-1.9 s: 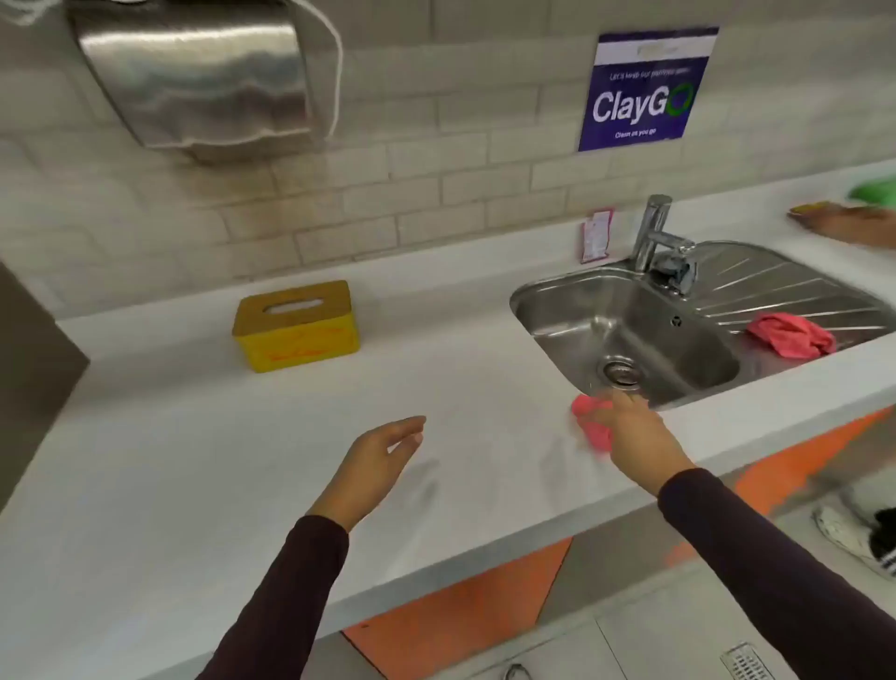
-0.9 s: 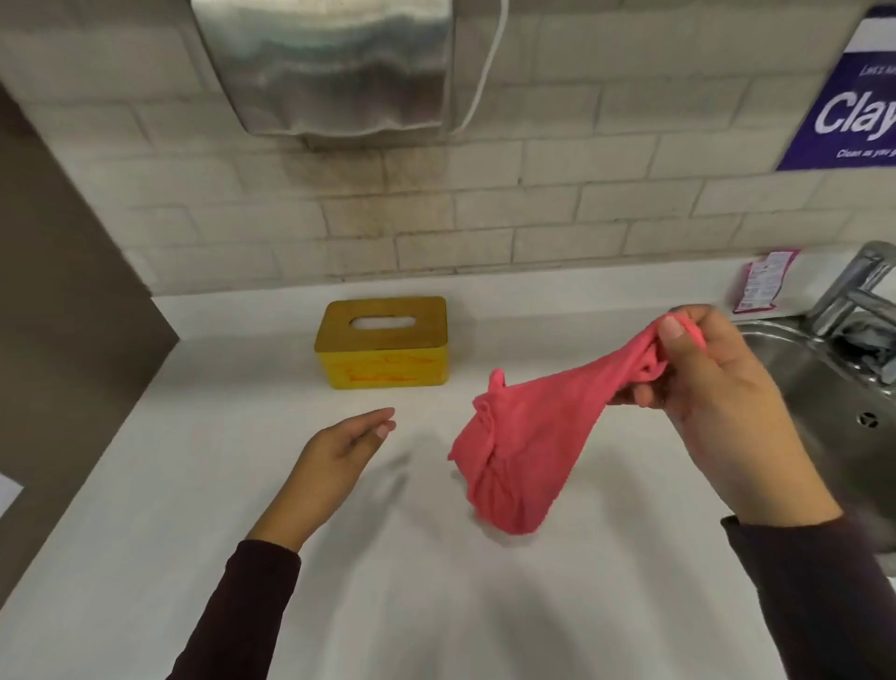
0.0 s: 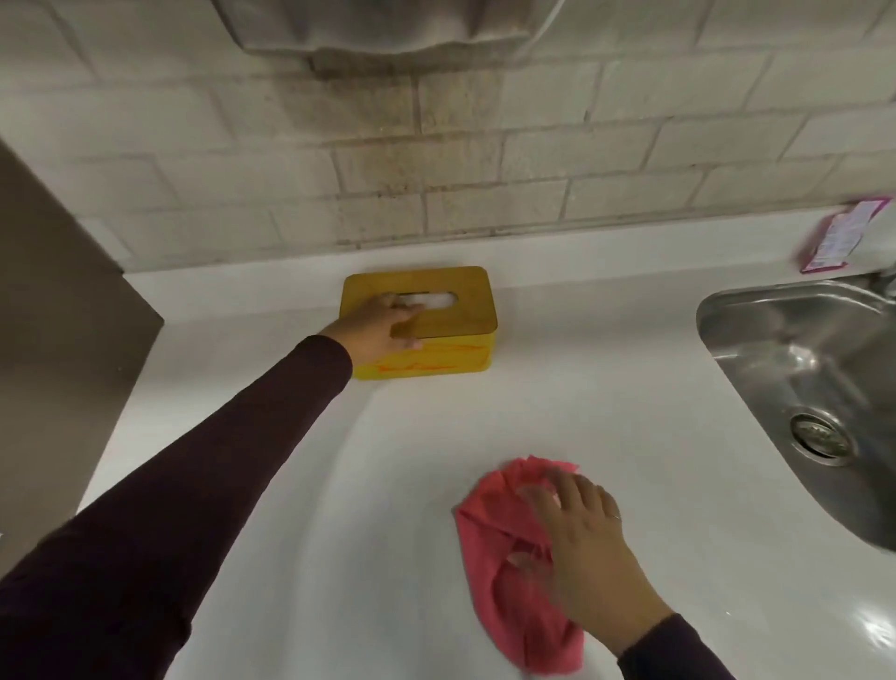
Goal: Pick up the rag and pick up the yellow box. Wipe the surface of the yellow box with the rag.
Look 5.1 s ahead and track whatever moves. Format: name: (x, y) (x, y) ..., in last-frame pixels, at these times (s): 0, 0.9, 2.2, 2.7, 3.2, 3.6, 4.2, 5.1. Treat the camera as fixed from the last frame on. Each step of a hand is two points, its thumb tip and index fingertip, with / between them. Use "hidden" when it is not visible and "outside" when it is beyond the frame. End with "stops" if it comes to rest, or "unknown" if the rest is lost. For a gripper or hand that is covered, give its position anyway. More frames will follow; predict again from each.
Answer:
pink rag: (515, 558) (631, 557) (564, 502) (552, 500) (534, 518) (538, 512) (543, 530) (511, 538)
yellow tissue box: (420, 324) (451, 464) (474, 518) (473, 517) (470, 510) (473, 519) (474, 515) (476, 511)
left hand: (420, 342)/(429, 304) (440, 422)/(458, 389) (473, 450)/(506, 433) (468, 446)/(503, 431) (467, 439)/(499, 425) (469, 449)/(504, 433) (467, 440)/(500, 426) (466, 433)/(500, 427)
right hand: (515, 567)/(522, 506) (670, 506)/(639, 489) (559, 463)/(540, 435) (543, 464)/(540, 464) (526, 478)/(515, 472) (531, 464)/(520, 465) (538, 489)/(520, 476) (501, 486)/(482, 467)

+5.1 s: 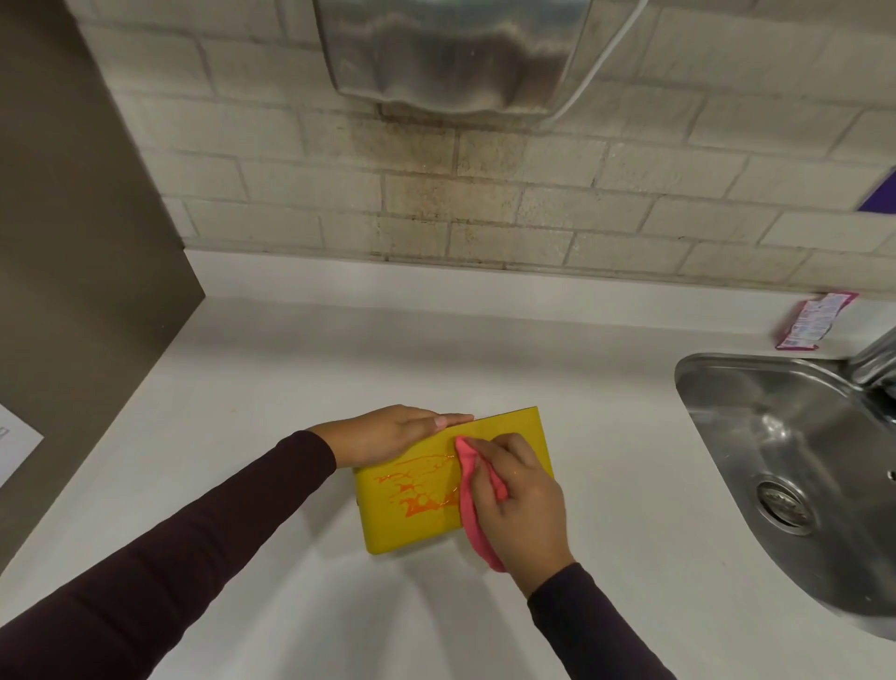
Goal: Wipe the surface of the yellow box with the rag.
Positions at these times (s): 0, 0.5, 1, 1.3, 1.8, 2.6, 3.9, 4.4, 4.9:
pink rag: (476, 498) (470, 501) (460, 502) (436, 494) (417, 507) (437, 492) (387, 529) (347, 531) (380, 598)
right hand: (474, 453)/(461, 438) (475, 454)/(466, 448) (471, 457)/(461, 447) (447, 451)/(438, 437) (425, 465)/(419, 456) (461, 444)/(453, 436) (428, 468)/(420, 462) (383, 480)/(377, 462) (373, 542)/(371, 540)

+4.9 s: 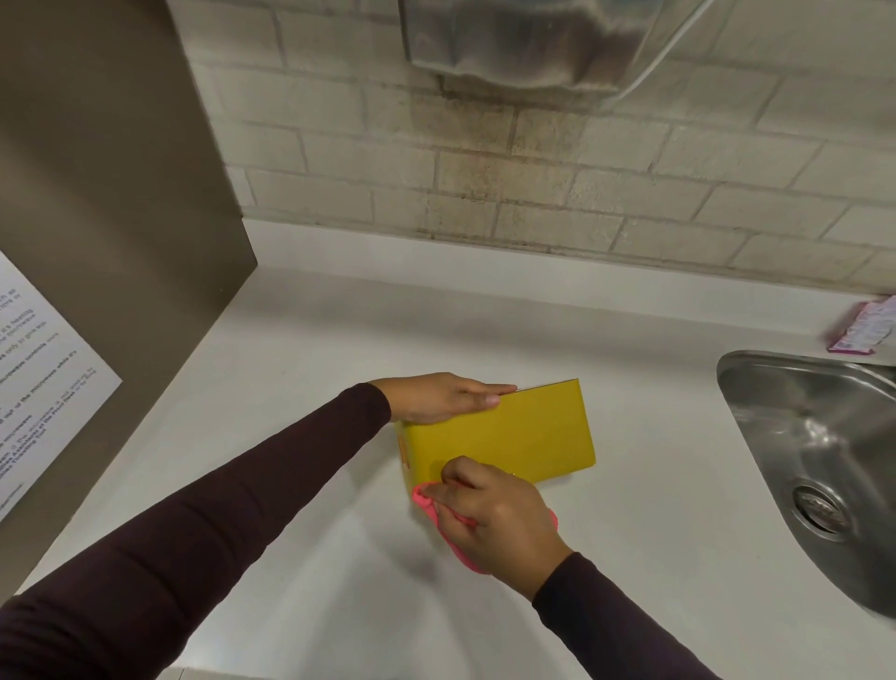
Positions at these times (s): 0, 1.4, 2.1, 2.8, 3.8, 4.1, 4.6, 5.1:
pink rag: (451, 530) (643, 605) (612, 625) (612, 625) (563, 604) (597, 532) (546, 404) (535, 420)
yellow tissue box: (497, 440) (493, 441) (498, 445) (508, 421) (488, 424) (483, 421) (468, 419) (466, 406)
left hand: (501, 398)/(517, 388) (495, 389)/(510, 378) (499, 395)/(517, 383) (512, 359)/(514, 380) (447, 362)/(473, 375) (440, 361)/(467, 372) (433, 355)/(460, 370) (431, 340)/(457, 361)
right hand: (422, 496)/(419, 495) (624, 519)/(609, 526) (611, 483)/(602, 474) (556, 514)/(523, 475) (562, 563)/(564, 541) (587, 513)/(610, 471) (526, 385)/(529, 354) (526, 400)/(517, 383)

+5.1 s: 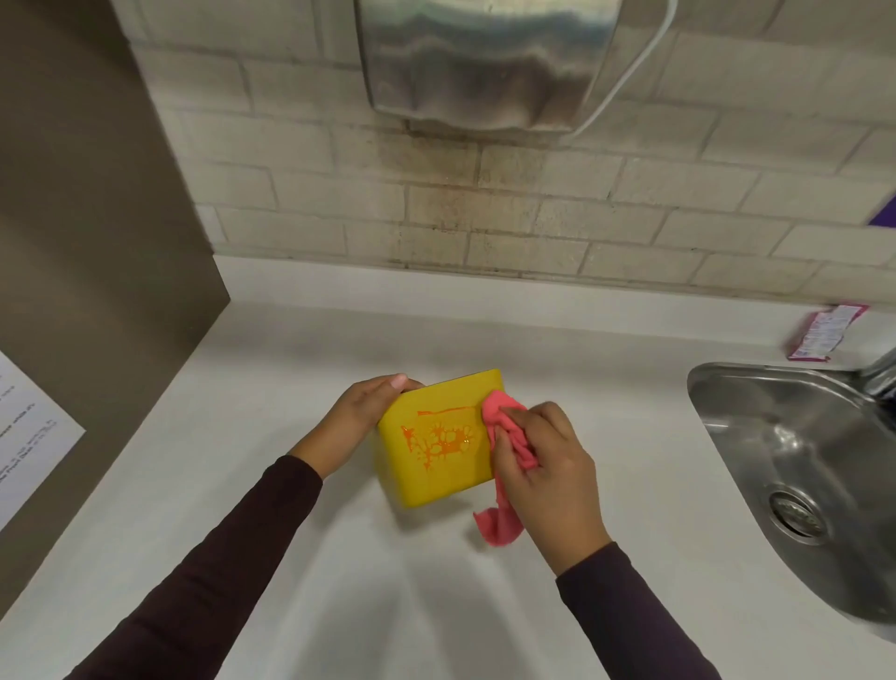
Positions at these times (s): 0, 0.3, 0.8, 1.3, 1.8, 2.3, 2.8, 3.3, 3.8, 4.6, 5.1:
pink rag: (507, 456) (500, 449) (493, 455) (478, 451) (461, 447) (441, 446) (438, 444) (429, 447) (415, 451) (409, 468) (448, 561)
yellow tissue box: (444, 439) (445, 438) (440, 438) (437, 433) (433, 435) (432, 432) (431, 431) (431, 428) (432, 427) (433, 424) (440, 422)
left hand: (405, 375)/(432, 393) (414, 392)/(435, 393) (415, 390)/(434, 393) (416, 388)/(432, 389) (416, 387)/(434, 391) (416, 383)/(434, 388) (413, 378)/(433, 386) (411, 375)/(429, 390) stops
right hand: (501, 430)/(492, 413) (503, 393)/(498, 399) (503, 388)/(490, 374) (487, 390)/(474, 386) (476, 386)/(463, 375) (459, 388)/(441, 379) (458, 390)/(445, 377) (447, 390)/(432, 382) (429, 392)/(418, 388) (409, 418)/(393, 412) (416, 509)/(412, 517)

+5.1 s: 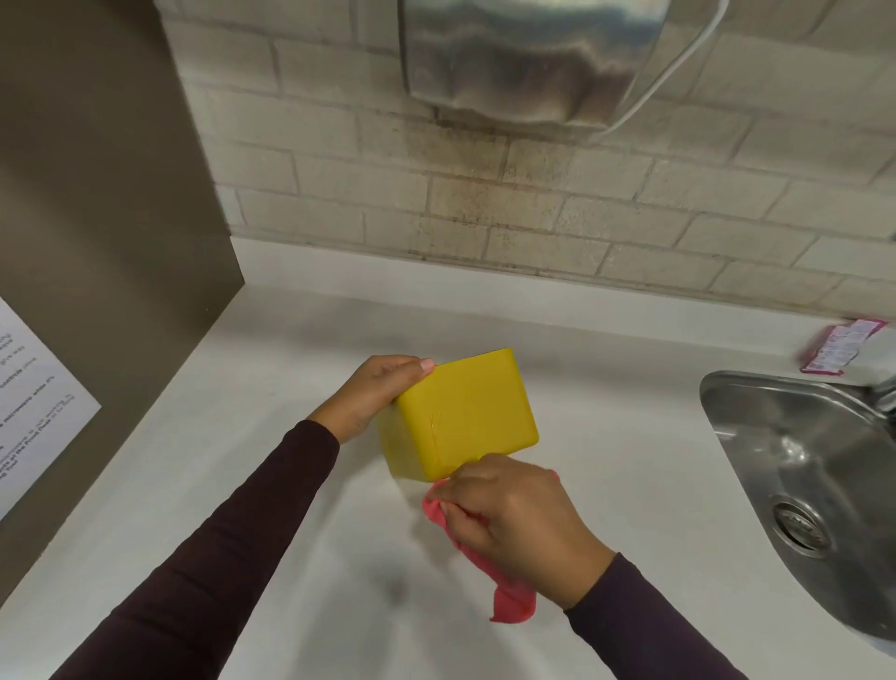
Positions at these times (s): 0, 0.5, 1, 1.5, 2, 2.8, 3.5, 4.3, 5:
pink rag: (483, 558) (532, 481) (534, 421) (520, 332) (496, 395) (447, 414) (501, 563) (461, 593) (528, 450)
yellow tissue box: (459, 416) (457, 418) (455, 415) (453, 416) (451, 412) (457, 410) (464, 423) (443, 466) (439, 487)
left hand: (433, 364)/(443, 378) (435, 364)/(449, 382) (430, 363)/(448, 375) (429, 357)/(447, 379) (428, 356)/(446, 376) (430, 353)/(428, 389) (429, 394)/(442, 388) (381, 431)/(401, 440) (386, 461)/(409, 450)
right hand: (438, 502)/(432, 510) (567, 417)/(537, 406) (562, 356)/(547, 357) (543, 303)/(536, 292) (504, 357)/(495, 352) (435, 420)/(413, 384) (513, 495)/(498, 496) (468, 544)/(450, 539) (518, 446)/(524, 426)

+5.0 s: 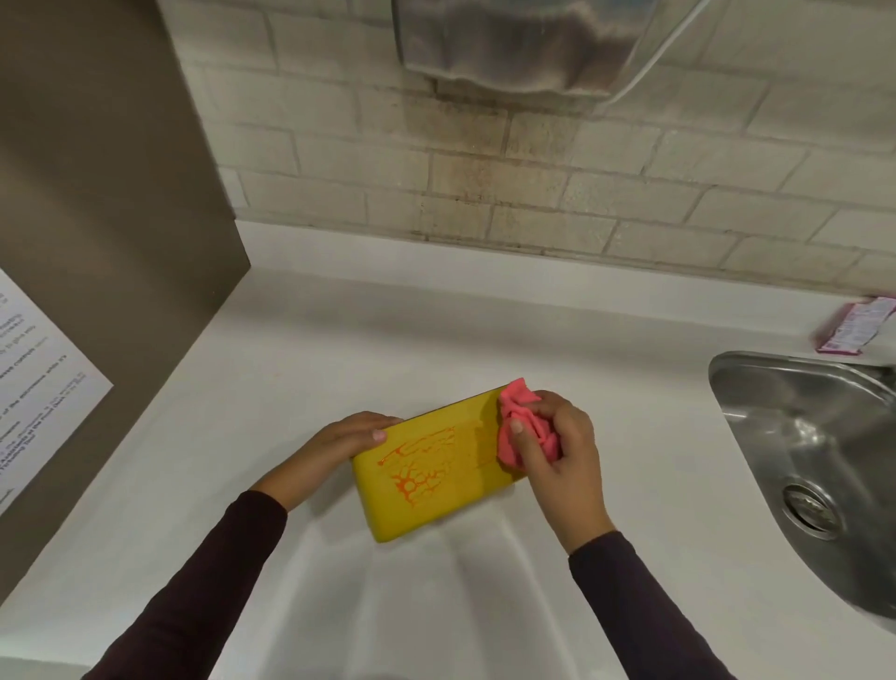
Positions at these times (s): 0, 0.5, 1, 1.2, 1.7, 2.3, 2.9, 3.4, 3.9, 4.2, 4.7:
pink rag: (524, 426) (528, 430) (519, 424) (494, 441) (496, 447) (511, 442) (508, 424) (481, 443) (472, 462) (497, 447) (472, 465)
yellow tissue box: (437, 463) (443, 463) (446, 463) (446, 461) (451, 460) (458, 461) (461, 462) (465, 462) stops
left hand: (384, 437)/(408, 427) (395, 406)/(414, 423) (400, 420)/(413, 430) (398, 419)/(409, 429) (402, 421)/(413, 428) (409, 425)/(421, 427) (416, 433)/(427, 430) stops
right hand: (514, 422)/(520, 403) (508, 427)/(526, 395) (520, 419)/(521, 391) (494, 439)/(489, 407) (493, 450)/(481, 419) (517, 441)/(501, 417) (514, 420)/(506, 402) (485, 440)/(468, 402) (479, 458)/(454, 428) (503, 442)/(481, 414) (478, 462)/(457, 427)

